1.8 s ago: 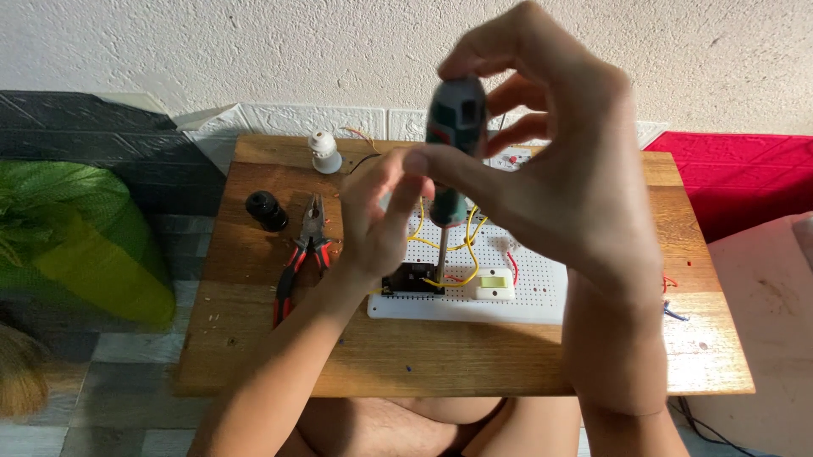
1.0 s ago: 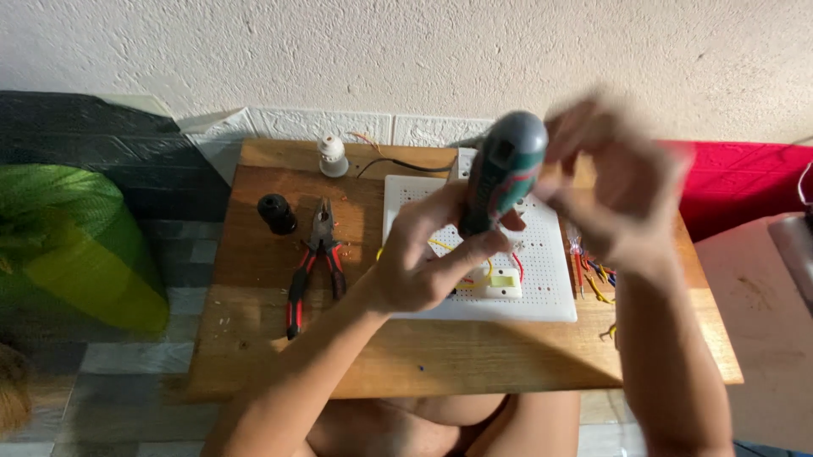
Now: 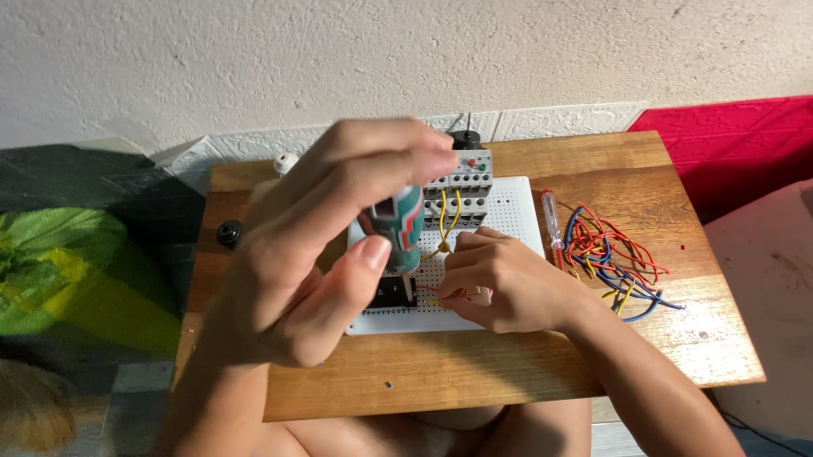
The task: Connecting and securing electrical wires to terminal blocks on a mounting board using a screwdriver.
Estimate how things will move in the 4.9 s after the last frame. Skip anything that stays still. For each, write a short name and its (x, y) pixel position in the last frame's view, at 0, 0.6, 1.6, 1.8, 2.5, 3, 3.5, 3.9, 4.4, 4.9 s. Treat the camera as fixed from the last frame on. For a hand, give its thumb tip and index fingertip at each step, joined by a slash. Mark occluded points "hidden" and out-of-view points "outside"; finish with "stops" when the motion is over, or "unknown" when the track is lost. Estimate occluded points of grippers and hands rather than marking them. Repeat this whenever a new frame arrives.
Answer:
green and grey handled screwdriver: (399, 235) (383, 231) (377, 208) (374, 213) (364, 213) (367, 214) (375, 208) (370, 203) (364, 206) (362, 206)
left hand: (389, 240)/(445, 171) (447, 222)/(421, 193) (433, 242)/(447, 179) (433, 258)/(447, 190) (397, 220)/(404, 165) (387, 233)/(417, 162) (425, 165)/(394, 160) (356, 223)/(408, 161) (374, 221)/(412, 134) (374, 222)/(412, 137)
right hand: (454, 305)/(454, 307) (456, 305)/(430, 295) (447, 304)/(430, 289) (446, 304)/(433, 291) (443, 306)/(444, 304) (442, 310)/(445, 301) stops

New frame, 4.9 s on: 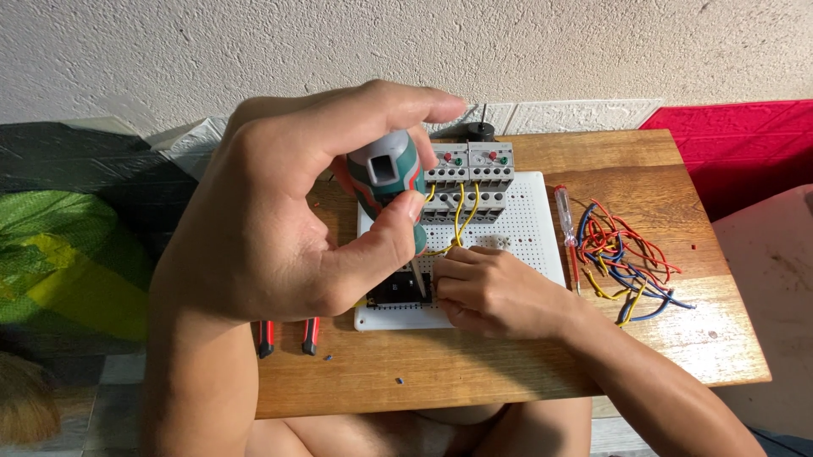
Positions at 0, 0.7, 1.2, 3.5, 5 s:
green and grey handled screwdriver: (395, 197) (395, 199) (422, 213) hidden (322, 186)
left hand: (405, 214)/(456, 121) (435, 207)/(464, 116) (414, 237)/(482, 182) unknown

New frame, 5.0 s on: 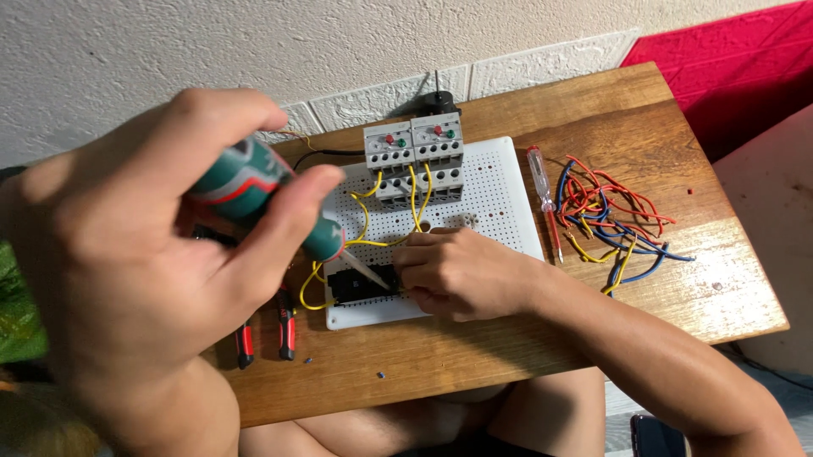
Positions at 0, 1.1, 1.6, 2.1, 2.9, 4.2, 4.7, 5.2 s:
green and grey handled screwdriver: (269, 203) (279, 260) (270, 243) (276, 245) (292, 262) (271, 244) stops
left hand: (235, 218)/(204, 189) (410, 229)/(286, 216) (321, 224)/(282, 172) (362, 193)/(293, 164) (349, 227)/(325, 184) (287, 263)/(297, 147) (285, 260)/(291, 146) (291, 257)/(293, 148)

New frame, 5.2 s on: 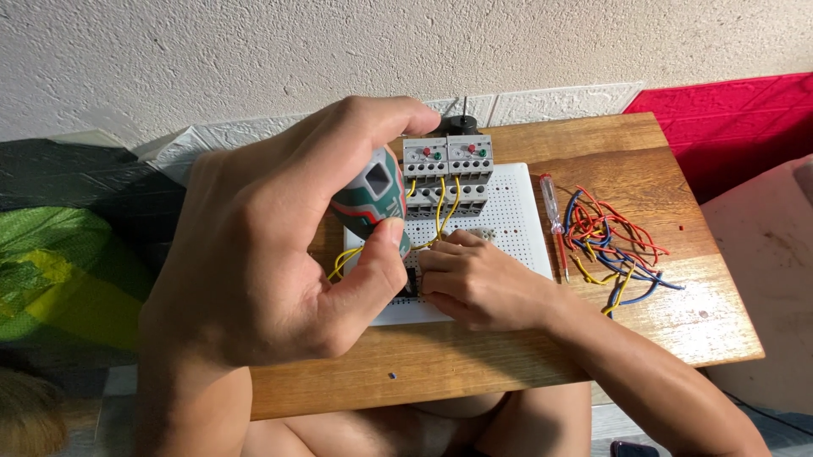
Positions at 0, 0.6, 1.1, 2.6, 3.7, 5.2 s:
green and grey handled screwdriver: (379, 211) (381, 213) (393, 219) (398, 225) (386, 199) (397, 227)
left hand: (389, 225)/(422, 126) (456, 214)/(442, 120) (412, 218)/(467, 168) (405, 216)/(426, 165) (450, 173)/(402, 128) (385, 234)/(400, 164)

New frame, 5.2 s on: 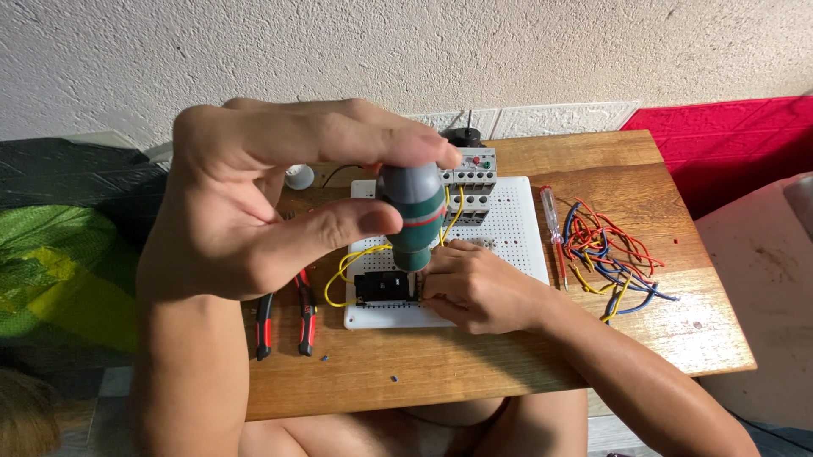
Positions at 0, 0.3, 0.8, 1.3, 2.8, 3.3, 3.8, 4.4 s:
green and grey handled screwdriver: (414, 225) (431, 200) (441, 240) (420, 197) (420, 206) (419, 197) (413, 203) (416, 181)
left hand: (401, 233)/(420, 167) (474, 191)/(432, 134) (420, 236)/(466, 189) (486, 184)/(454, 124) (452, 200)/(439, 148) (442, 204)/(440, 129) (447, 187)/(440, 134) (454, 154)/(426, 79)

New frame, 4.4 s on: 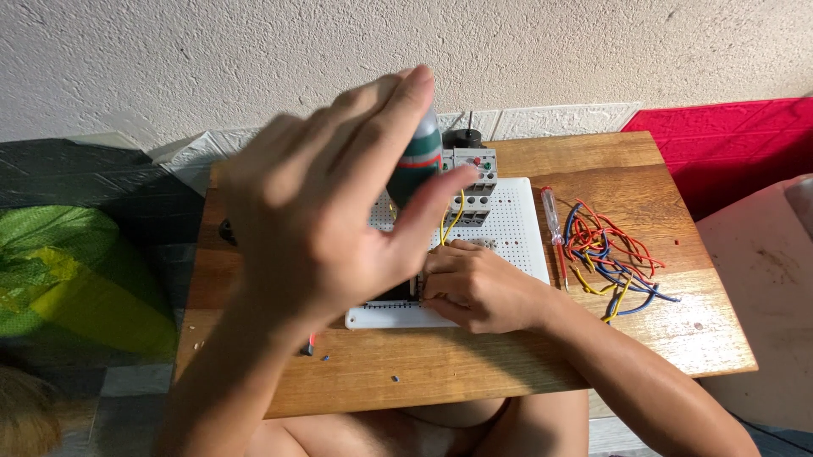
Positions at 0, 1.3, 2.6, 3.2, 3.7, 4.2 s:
green and grey handled screwdriver: (414, 180) (415, 197) (409, 202) (414, 209) (419, 222) (422, 240)
left hand: (453, 153)/(424, 78) (454, 177)/(444, 121) (456, 172)/(442, 133) (454, 195)/(451, 151) (450, 214)/(448, 178) (445, 244)/(442, 195)

